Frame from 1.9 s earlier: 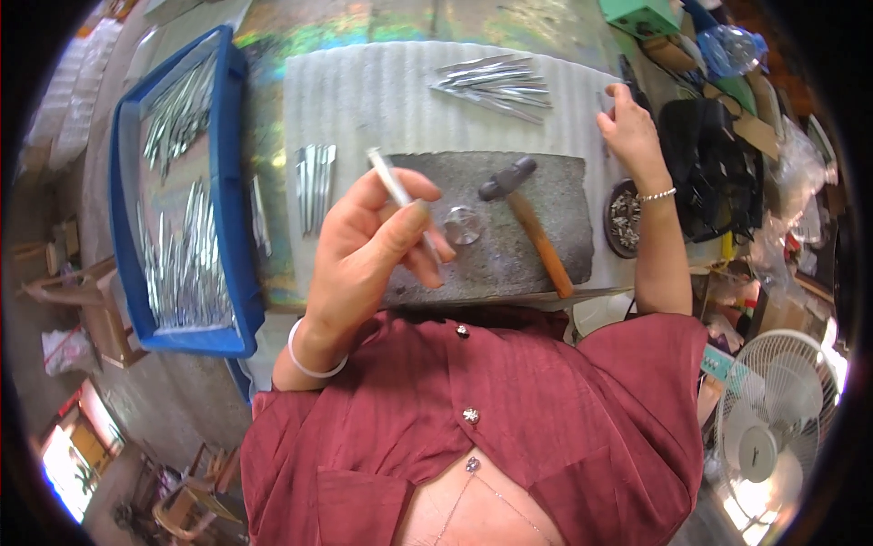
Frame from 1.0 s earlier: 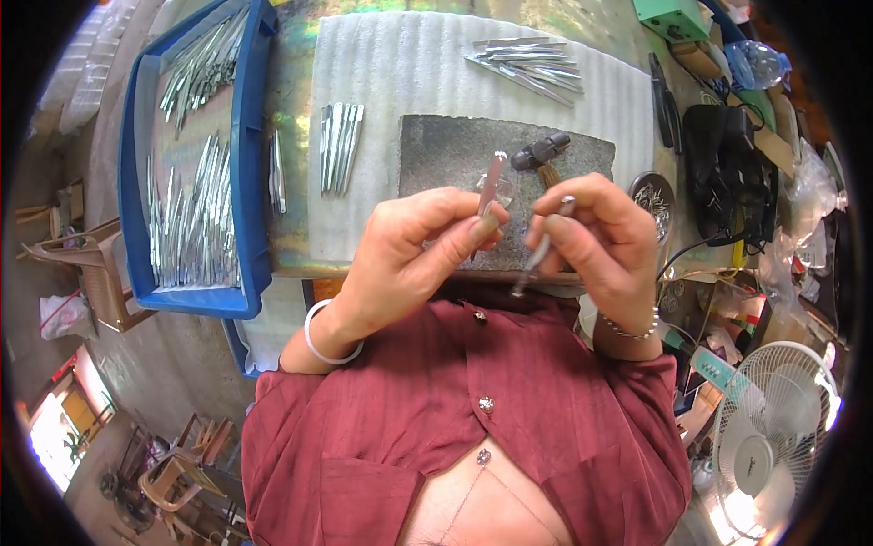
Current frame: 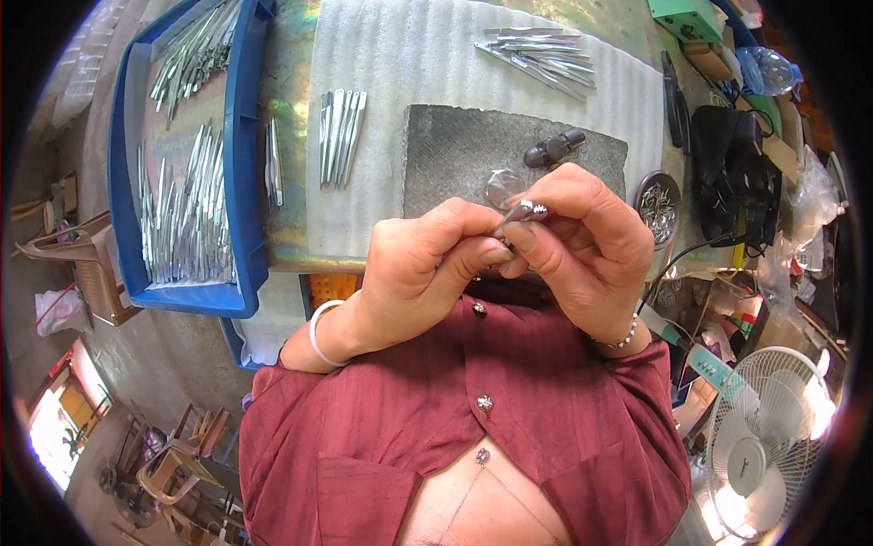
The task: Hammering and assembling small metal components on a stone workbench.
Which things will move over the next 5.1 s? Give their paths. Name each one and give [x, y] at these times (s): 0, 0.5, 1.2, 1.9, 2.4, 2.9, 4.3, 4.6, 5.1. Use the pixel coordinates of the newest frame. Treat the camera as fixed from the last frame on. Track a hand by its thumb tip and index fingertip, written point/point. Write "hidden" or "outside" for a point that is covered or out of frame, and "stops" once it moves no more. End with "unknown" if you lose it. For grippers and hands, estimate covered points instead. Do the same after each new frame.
flat tapered silver metal strip: [506, 222] [510, 238] [501, 269] [531, 268] [554, 262] [549, 258] [525, 250] [492, 253] [469, 270]
silver compass leg with thumbscrew: [536, 213] [532, 208] [514, 259] [539, 258] [554, 256] [545, 262] [634, 124] stops
left hand: [501, 247]/[505, 230] [503, 256]/[505, 249] [520, 255]/[509, 249] [555, 267]/[533, 259] [580, 261]/[556, 253] [577, 254]/[556, 249] [473, 254]/[466, 242] [480, 290]/[477, 272] [471, 278]/[474, 265]
right hand: [517, 227]/[521, 208] [512, 220]/[527, 223] [520, 187]/[526, 210] [572, 195]/[562, 217] [603, 195]/[594, 213] [596, 191]/[585, 213] [522, 261]/[515, 236] [488, 249]/[482, 245] [469, 223]/[464, 232]

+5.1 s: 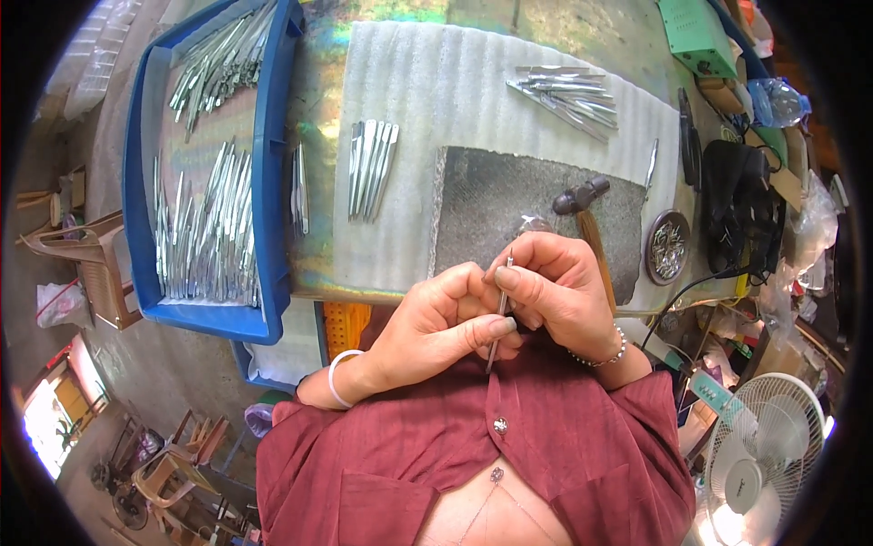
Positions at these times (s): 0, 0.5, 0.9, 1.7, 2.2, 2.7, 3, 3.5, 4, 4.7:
flat tapered silver metal strip: [501, 314] [491, 299] [490, 298] [489, 299] [493, 309] [476, 312] [468, 310] [463, 296] [344, 219] hidden
left hand: [501, 321]/[503, 308] [497, 310]/[500, 289] [497, 310]/[490, 295] [500, 315]/[481, 301] [508, 329]/[476, 314] [481, 319]/[478, 315] [471, 315]/[484, 300] [465, 300]/[470, 294] [347, 213]/[354, 197] [512, 74]/[509, 58]
right hand: [503, 271]/[497, 278] [493, 258]/[480, 264] [494, 252]/[478, 254] [497, 258]/[489, 261] [510, 269]/[491, 271] [474, 276]/[487, 283] [462, 270]/[478, 278] [463, 250]/[477, 264] [522, 255]/[517, 238] [591, 253]/[605, 205]

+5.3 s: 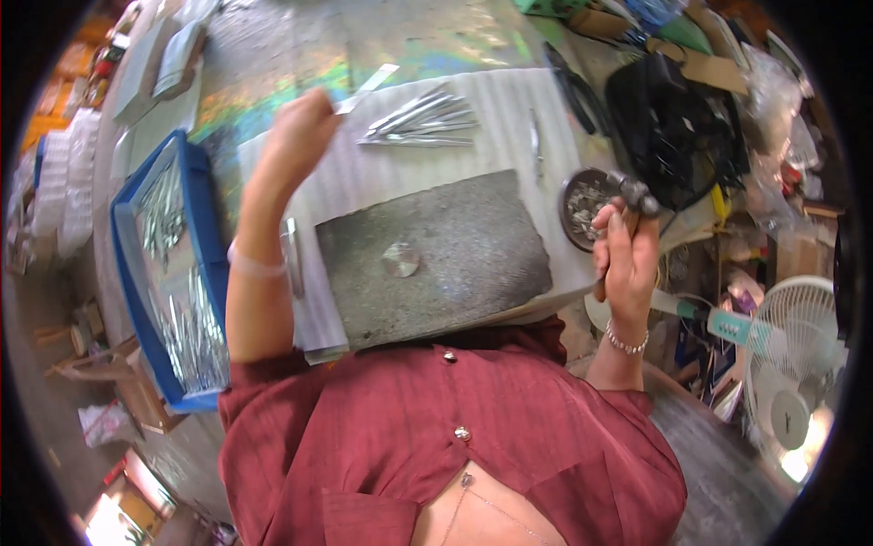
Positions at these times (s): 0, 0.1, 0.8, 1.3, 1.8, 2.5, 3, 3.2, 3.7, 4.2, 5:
ball-peen hammer with wooden handle: [623, 212] [636, 206] [612, 183] [633, 193] [427, 288] [414, 291] [414, 287] [444, 262] [458, 239] [475, 247] [482, 237]
flat tapered silver metal strip: [363, 90] [313, 94] [333, 305] [325, 274] [329, 292] [333, 297] [332, 303] [322, 297] [332, 261] [352, 262] [356, 258]
left hand: [333, 119]/[324, 117] [287, 146]/[281, 146] [338, 307]/[330, 296] [352, 287]/[346, 275] [349, 301]/[365, 292] [345, 308]/[361, 299] [354, 311]/[364, 304] [334, 301]/[348, 298] [374, 270]/[374, 263] [389, 266]/[388, 263] [389, 263]/[389, 263]
right hand: [604, 224]/[603, 208] [621, 209]/[622, 199] [602, 189]/[608, 187] [615, 194]/[615, 195] [414, 309]/[409, 298] [400, 326]/[390, 309] [400, 320]/[391, 295] [422, 297]/[421, 260] [450, 255]/[442, 221] [456, 270]/[448, 242] [473, 262]/[457, 214]

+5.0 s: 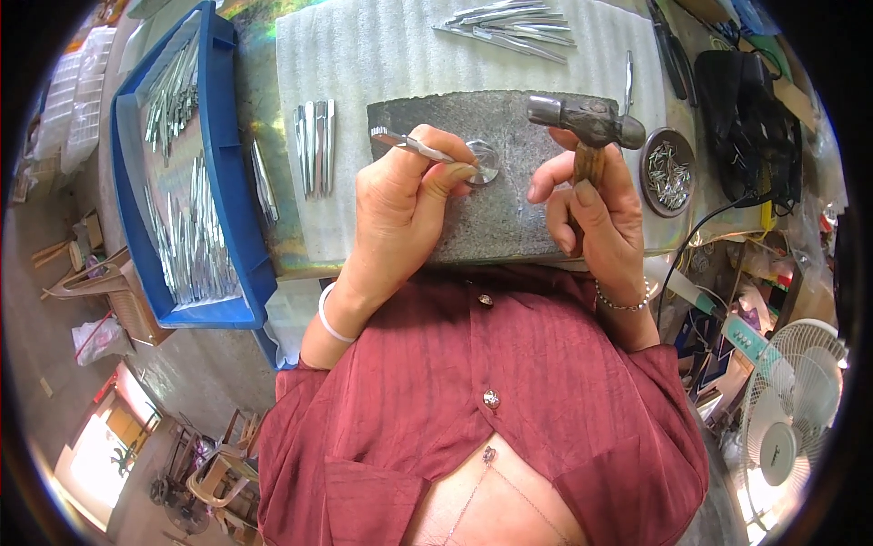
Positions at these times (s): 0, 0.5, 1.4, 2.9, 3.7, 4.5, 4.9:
silver compass leg with thumbscrew: [629, 83] [629, 83] [629, 83] [629, 83] [629, 83] [646, 93] [555, 212]
ball-peen hammer with wooden handle: [588, 158] [573, 169] [542, 265] [630, 338] [535, 152] stops
flat tapered silver metal strip: [421, 149] [426, 149] hidden [506, 190] [359, 123] [388, 152] [449, 178]
left hand: [463, 162]/[463, 162] [463, 163]/[466, 164] [482, 200]/[496, 179] [480, 183]/[481, 179] [400, 143]/[417, 109] [408, 174]/[427, 146] [453, 221]/[465, 188]
right hand: [572, 183]/[560, 125] [549, 207]/[541, 146] [507, 239]/[511, 210] [643, 334]/[651, 285] [602, 157]/[606, 113] [650, 75]/[648, 59] [560, 192]/[535, 190]

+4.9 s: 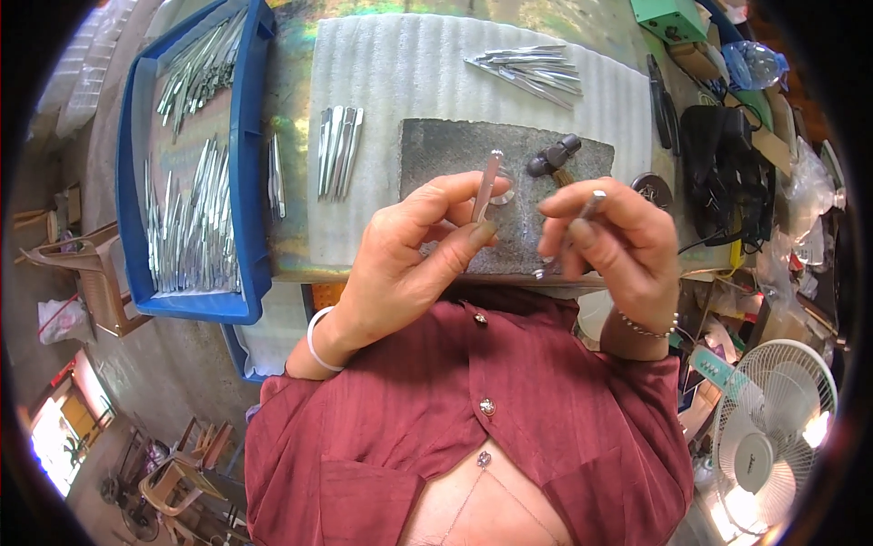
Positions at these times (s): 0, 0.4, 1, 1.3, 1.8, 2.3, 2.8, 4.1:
silver compass leg with thumbscrew: [570, 232] [520, 227] [517, 217] [514, 217] [507, 270] [525, 285] [555, 283] [535, 272]
flat tapered silver metal strip: [484, 194] [489, 218] [499, 227] [500, 237] [501, 262] [520, 280] [550, 280] [531, 265]
left hand: [484, 232]/[497, 204] [468, 246]/[481, 220] [489, 254]/[495, 236] [489, 262]/[492, 251] [513, 235]/[507, 239] [540, 249]/[524, 262] [574, 247]/[554, 261] [556, 234]/[538, 248]
right hand: [582, 214]/[560, 211] [510, 239]/[508, 218] [496, 239]/[507, 218] [502, 229]/[517, 231] [516, 182]/[523, 206] [552, 202]/[547, 221] [585, 205]/[581, 233] [580, 202]/[570, 218]

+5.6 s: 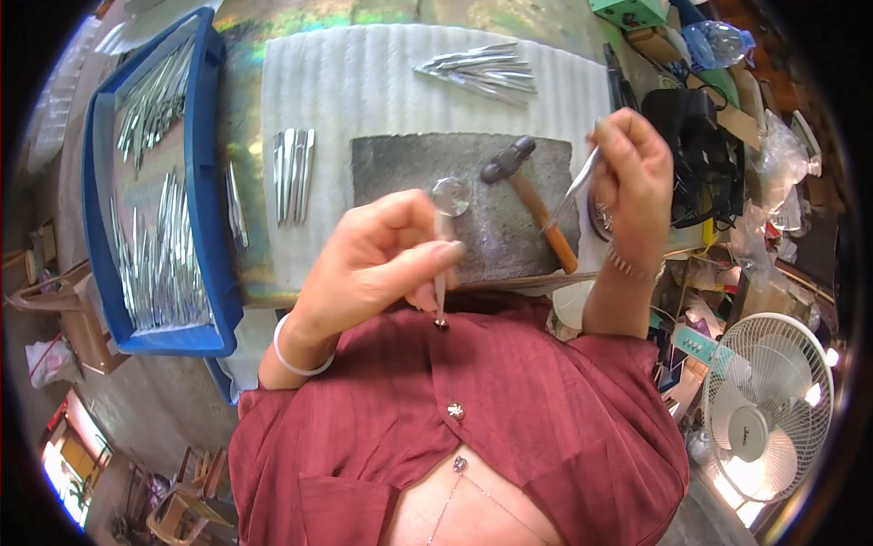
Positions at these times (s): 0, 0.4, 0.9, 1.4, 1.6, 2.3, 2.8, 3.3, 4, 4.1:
silver compass leg with thumbscrew: [580, 177] [579, 147] [578, 125] stops
flat tapered silver metal strip: [442, 266] [401, 210] [445, 269] [447, 260] [441, 267] [455, 246] [444, 232] [445, 242] stops
left hand: [456, 254]/[438, 257] [376, 197]/[378, 181] [444, 298]/[439, 288] [421, 306]/[417, 288] [542, 494]/[577, 485] [431, 256]/[421, 179] [451, 249]/[432, 181] [448, 247]/[435, 190] [452, 239]/[440, 184] [450, 248]/[437, 187]
right hand: [585, 131]/[579, 148] [561, 139]/[557, 108] [448, 263]/[439, 254] [442, 237]/[450, 243] [436, 232]/[444, 240] [451, 218]/[461, 225] [446, 203]/[447, 217] [443, 208]/[445, 214] [444, 202]/[440, 215] [447, 204]/[434, 217]

